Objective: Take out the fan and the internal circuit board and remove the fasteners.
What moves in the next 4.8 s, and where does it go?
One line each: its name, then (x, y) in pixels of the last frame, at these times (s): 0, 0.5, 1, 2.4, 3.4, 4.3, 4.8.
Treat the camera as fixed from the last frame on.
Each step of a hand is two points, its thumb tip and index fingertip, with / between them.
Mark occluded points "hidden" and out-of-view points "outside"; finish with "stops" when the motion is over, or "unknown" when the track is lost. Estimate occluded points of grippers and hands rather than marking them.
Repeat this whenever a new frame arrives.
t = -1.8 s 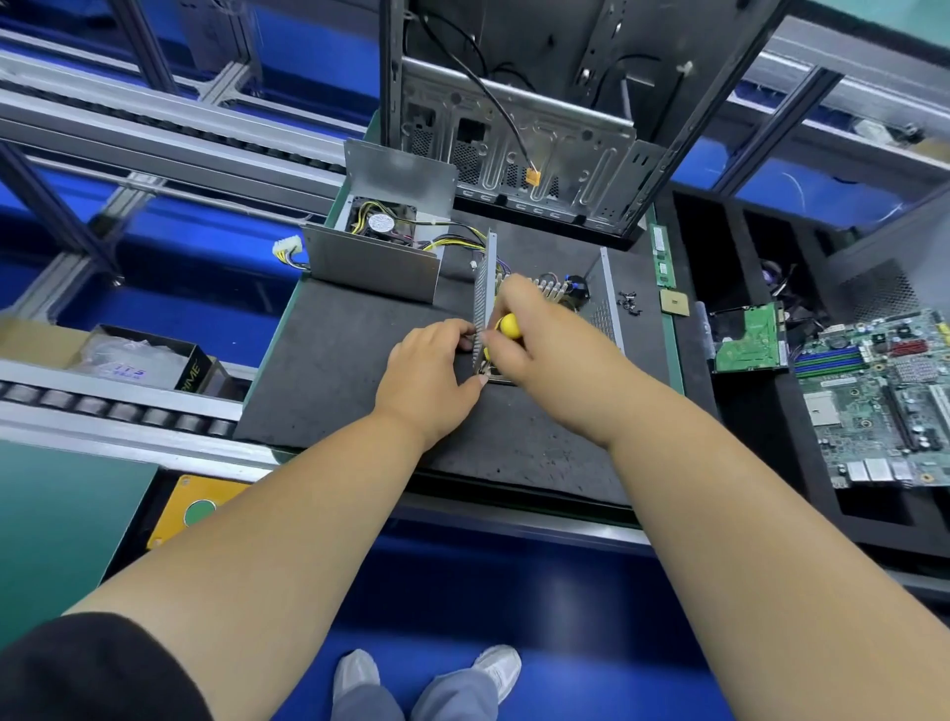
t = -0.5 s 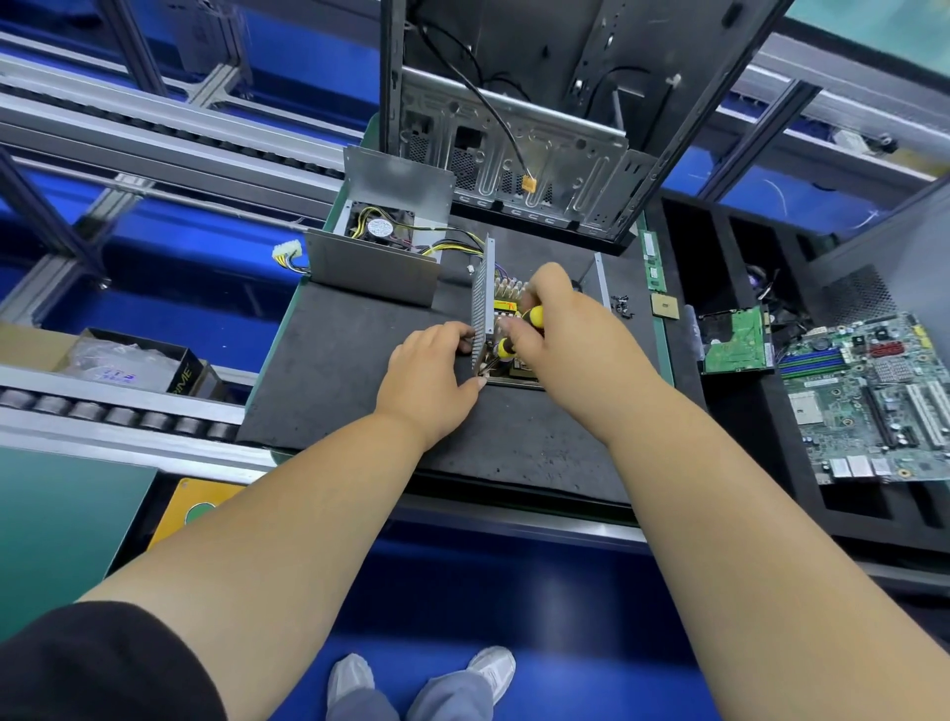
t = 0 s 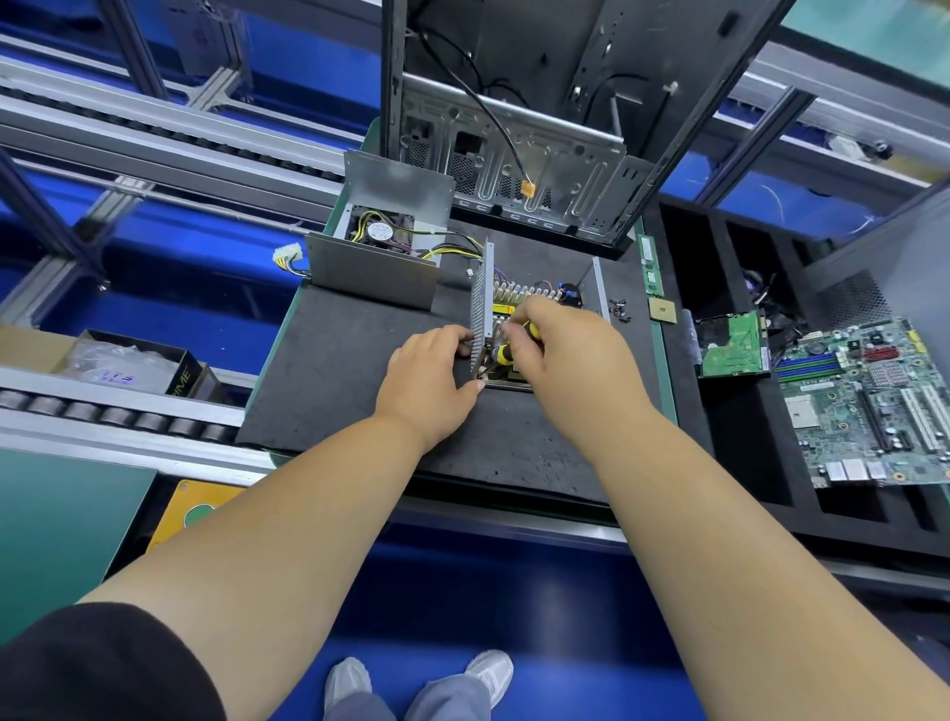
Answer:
right hand: (508, 320)/(517, 323) (507, 301)/(525, 307) (505, 316)/(521, 324) (517, 321)/(520, 301) (517, 327)/(515, 305) (495, 311)/(519, 323) (511, 315)/(523, 313)

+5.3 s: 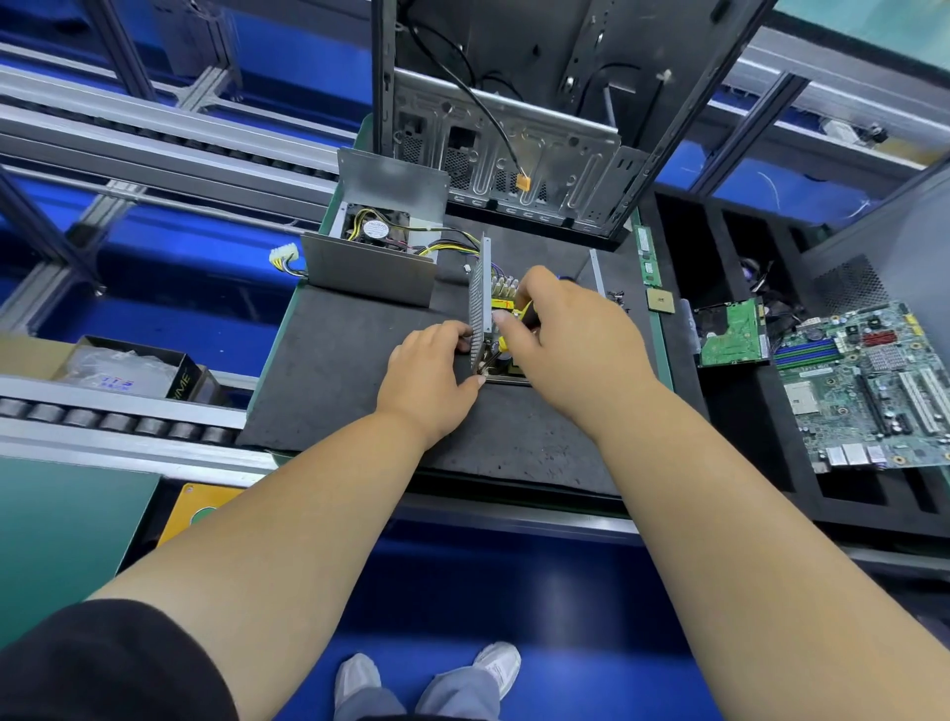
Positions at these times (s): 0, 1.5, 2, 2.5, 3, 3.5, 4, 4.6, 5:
yellow and black screwdriver: (508, 339) (521, 334) (537, 332) (554, 274) (617, 187) (571, 191) (531, 203) (576, 191) (642, 211)
power supply circuit board with wires: (509, 309) (509, 309) (509, 309) (509, 309) (509, 309) (509, 309) (509, 309) (533, 319) (519, 317)
left hand: (482, 373)/(470, 332) (480, 374)/(469, 330) (479, 373)/(468, 329) (479, 374)/(465, 327) (454, 319)/(462, 290) (490, 226)/(481, 199) (492, 232)/(473, 257) (500, 243)/(495, 241) (537, 255)/(541, 260)
right hand: (504, 304)/(527, 301) (537, 331)/(526, 312) (546, 313)/(550, 307) (543, 298)/(533, 270) (605, 205)/(601, 185) (565, 179)/(573, 170) (524, 190)/(532, 186) (575, 178)/(583, 171) (642, 196)/(654, 191)

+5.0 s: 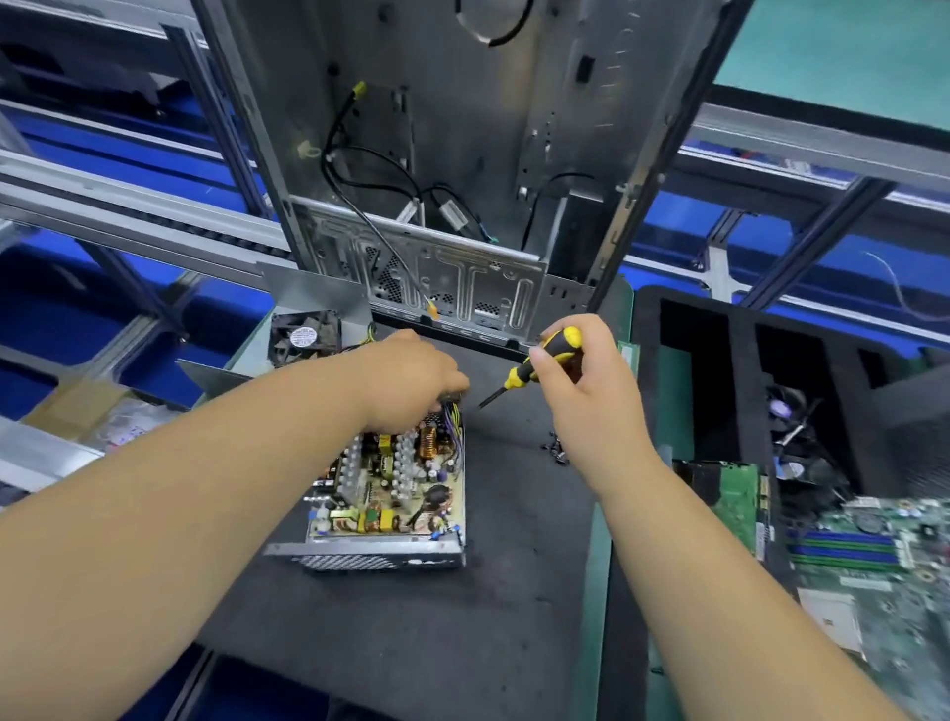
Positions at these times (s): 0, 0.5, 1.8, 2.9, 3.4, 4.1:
yellow and black screwdriver: (531, 367) (517, 440) (486, 429) (490, 467) stops
power supply circuit board with wires: (389, 473) (404, 522) (401, 555) stops
perforated metal power supply base tray: (378, 491) (393, 535) (370, 541) stops
left hand: (435, 393)/(447, 396) (453, 447)/(481, 411) (473, 498)/(437, 389) (472, 497)/(434, 384) stops
right hand: (536, 348)/(544, 346) (509, 427)/(521, 415) (451, 432)/(487, 428) (490, 459)/(472, 442) (474, 443)/(501, 432) (478, 424)/(499, 426)

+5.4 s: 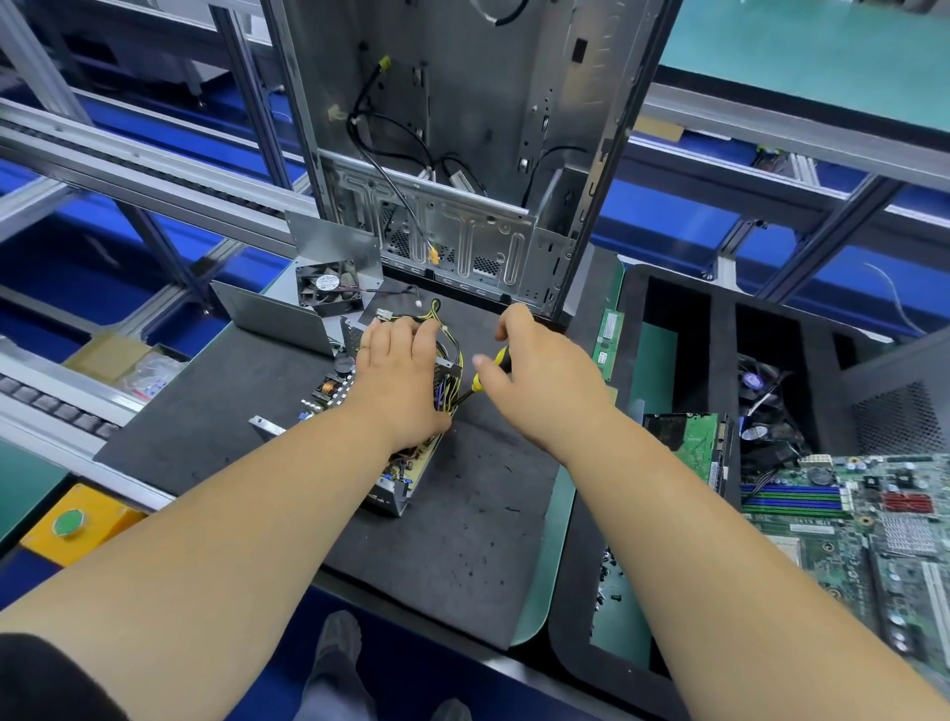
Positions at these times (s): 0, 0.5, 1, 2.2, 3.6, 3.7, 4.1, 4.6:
yellow and black screwdriver: (484, 375) (482, 372) (487, 379) (506, 379) (734, 358) (733, 358) (604, 399) (534, 458)
power supply circuit board with wires: (392, 456) (392, 456) (392, 456) (392, 456) (392, 456) (392, 456) (398, 429) (371, 405)
perforated metal power supply base tray: (365, 439) (365, 439) (365, 439) (365, 439) (365, 439) (365, 439) (387, 431) (340, 412)
left hand: (455, 413)/(430, 314) (455, 415)/(430, 316) (454, 415)/(430, 315) (455, 416)/(430, 318) (525, 385)/(522, 372) (531, 383)/(527, 372) (462, 353)/(465, 355) (347, 339)/(343, 340)
right hand: (480, 350)/(502, 338) (478, 358)/(499, 350) (488, 370)/(491, 350) (502, 354)/(514, 360) (685, 351)/(693, 369) (685, 345)/(691, 366) (612, 415)/(622, 432) (565, 489)/(586, 492)

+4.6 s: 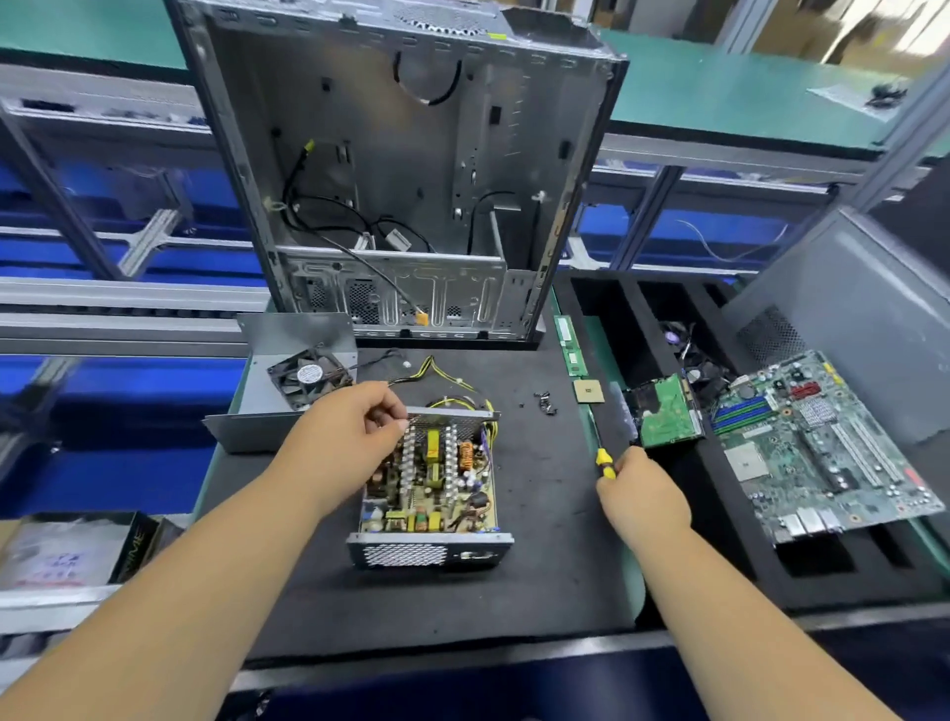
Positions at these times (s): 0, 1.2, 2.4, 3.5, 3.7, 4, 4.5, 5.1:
power supply circuit board with wires: (429, 476) (428, 484) (447, 482) (446, 500) (461, 491) (474, 484) (472, 477) (471, 467)
left hand: (397, 423)/(402, 427) (366, 490)/(372, 439) (368, 467)/(373, 468) (383, 444)/(378, 454) (389, 435)/(391, 444) (406, 437)/(403, 437) (399, 450)/(409, 430) (424, 439)/(404, 429)
right hand: (609, 476)/(622, 472) (399, 479)/(449, 461) (421, 485)/(469, 446) (375, 440)/(376, 441) (400, 425)/(394, 428) (409, 414)/(411, 413) (420, 392)/(423, 388) (572, 406)/(576, 417)

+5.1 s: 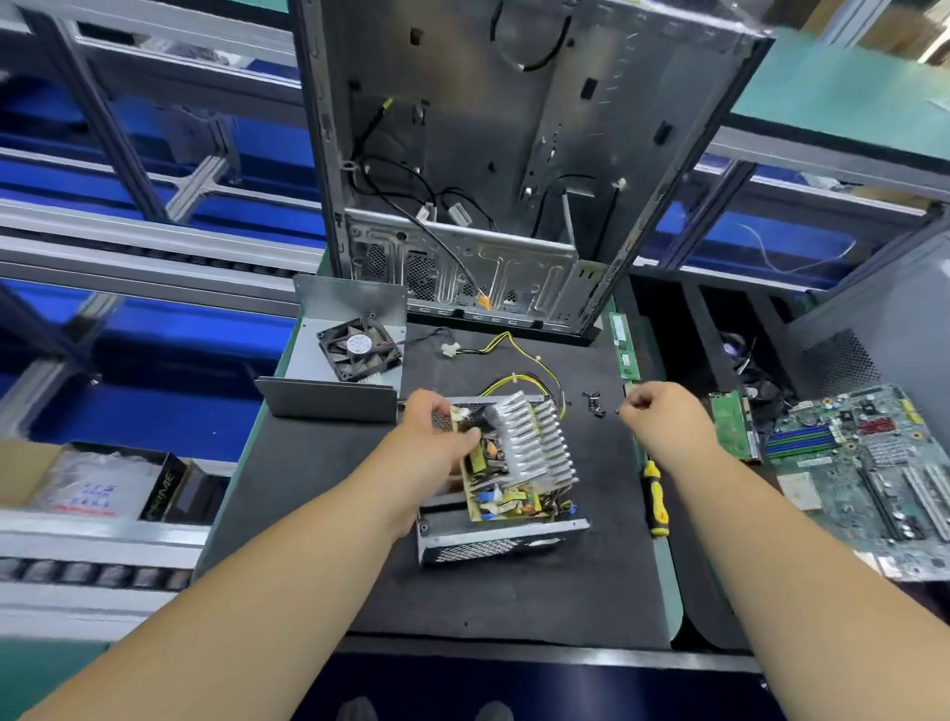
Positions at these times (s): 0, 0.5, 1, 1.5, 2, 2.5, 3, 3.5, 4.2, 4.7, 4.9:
power supply circuit board with wires: (515, 461) (512, 457) (512, 444) (539, 444) (565, 442) (576, 414) (560, 366) (659, 388) (675, 373) (497, 377) (477, 398)
perforated metal power supply base tray: (494, 498) (494, 498) (494, 498) (494, 498) (493, 481) (451, 499) (356, 502) (369, 505) stops
left hand: (478, 429)/(457, 415) (499, 429)/(443, 410) (495, 410)/(461, 407) (533, 418)/(458, 403) (436, 403)/(439, 397) (384, 440)/(398, 427) (324, 420)/(338, 407) (528, 381)/(496, 267) (523, 287)/(519, 267) (349, 302)/(347, 289) (324, 330)/(328, 328)
right hand: (627, 412)/(631, 425) (624, 396)/(627, 413) (585, 413)/(584, 427) (525, 436)/(548, 425) (571, 438)/(559, 403) (575, 406)/(578, 368) (555, 350)/(560, 340) (669, 405)/(633, 323) (683, 387)/(667, 311) (512, 389)/(483, 326) (490, 406)/(454, 348)

